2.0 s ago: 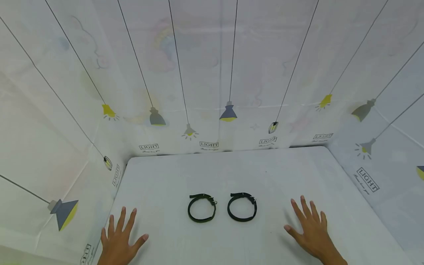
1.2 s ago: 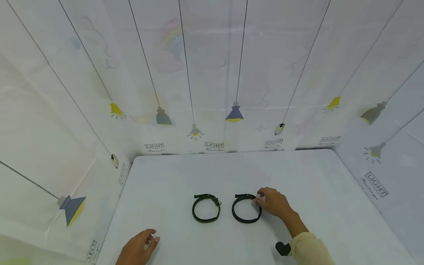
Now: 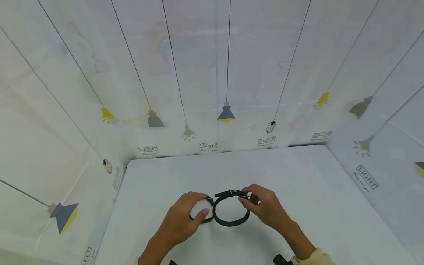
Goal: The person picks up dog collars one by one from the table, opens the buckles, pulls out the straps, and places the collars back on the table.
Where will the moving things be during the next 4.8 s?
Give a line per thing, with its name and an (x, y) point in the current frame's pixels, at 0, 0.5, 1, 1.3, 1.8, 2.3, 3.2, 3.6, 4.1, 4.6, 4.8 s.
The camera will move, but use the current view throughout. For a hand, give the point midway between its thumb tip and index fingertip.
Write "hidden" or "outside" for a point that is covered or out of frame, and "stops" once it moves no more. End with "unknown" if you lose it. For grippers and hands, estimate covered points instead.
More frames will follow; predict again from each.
black dog collar: (231, 208) (222, 213) (219, 216) (219, 214) (218, 211) (220, 211) (219, 214) stops
left hand: (213, 201) (227, 198) (227, 205) (226, 206) (228, 206) (226, 208) (227, 212) stops
right hand: (245, 197) (237, 204) (234, 208) (234, 207) (230, 208) (230, 209) (229, 214) (231, 219) (239, 215) (232, 216) (234, 215)

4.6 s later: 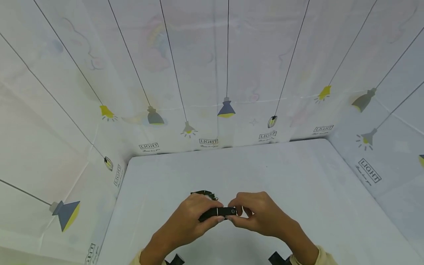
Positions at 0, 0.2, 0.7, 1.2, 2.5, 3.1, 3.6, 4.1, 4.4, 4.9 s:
black dog collar: (220, 213) (220, 212) (219, 210) (221, 210) (217, 207) (217, 206) stops
left hand: (228, 211) (228, 210) (227, 208) (228, 209) (223, 204) (226, 208) (226, 207) stops
right hand: (233, 213) (235, 212) (241, 205) (242, 203) (233, 208) (228, 209) (228, 211) (226, 203) (228, 205) (231, 205)

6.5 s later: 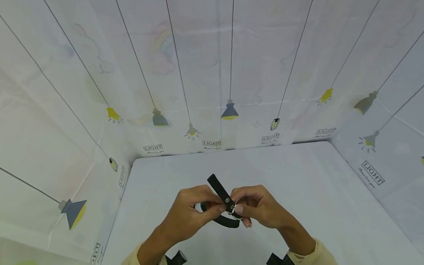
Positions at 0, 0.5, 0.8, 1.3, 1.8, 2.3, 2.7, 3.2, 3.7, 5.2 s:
left hand: (230, 205) (230, 210) (229, 215) (231, 211) (227, 204) (229, 203) (233, 205) (236, 205) (231, 203) (226, 202)

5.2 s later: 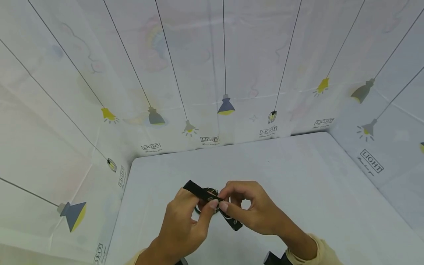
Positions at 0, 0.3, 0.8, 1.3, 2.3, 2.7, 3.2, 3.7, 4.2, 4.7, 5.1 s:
black dog collar: (218, 204) (216, 202) (212, 198) (210, 204) (214, 201) (213, 204) (213, 202) (212, 200) (213, 198) (221, 199) (224, 197)
right hand: (226, 202) (227, 200) (228, 199) (229, 206) (229, 200) (234, 200) (231, 197) (227, 197) (226, 201) (229, 193) (228, 195)

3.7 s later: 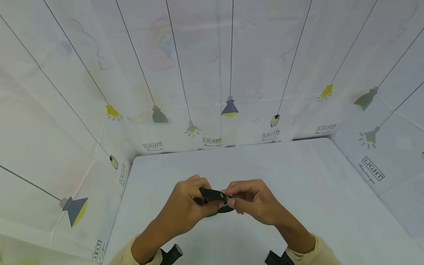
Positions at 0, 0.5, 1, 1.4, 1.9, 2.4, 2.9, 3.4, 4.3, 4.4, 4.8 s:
black dog collar: (216, 200) (217, 199) (224, 200) (228, 198) (225, 192) (225, 190) (230, 200) (218, 198) (216, 197) (216, 199) (219, 197)
left hand: (226, 203) (227, 204) (229, 200) (227, 201) (227, 199) (226, 199) (224, 199) (223, 197) (227, 195) (228, 196) (222, 188)
right hand: (231, 198) (230, 202) (232, 194) (232, 196) (229, 196) (228, 197) (235, 198) (228, 199) (233, 198) (234, 199) (245, 197)

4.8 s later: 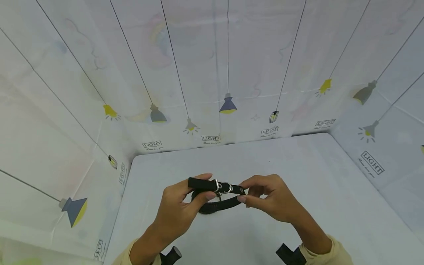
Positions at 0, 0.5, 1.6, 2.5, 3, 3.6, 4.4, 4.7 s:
black dog collar: (217, 194) (222, 199) (272, 205) (279, 211) (276, 210) stops
dark green dog collar: hidden hidden (208, 202) (208, 202) (208, 202) (206, 200) (202, 193) (197, 189)
left hand: (220, 185) (225, 191) (229, 175) (241, 192) (232, 186) (202, 188) (200, 183) (191, 176)
right hand: (244, 194) (244, 196) (288, 184) (313, 194) (308, 193) (296, 184) (231, 187) (218, 183)

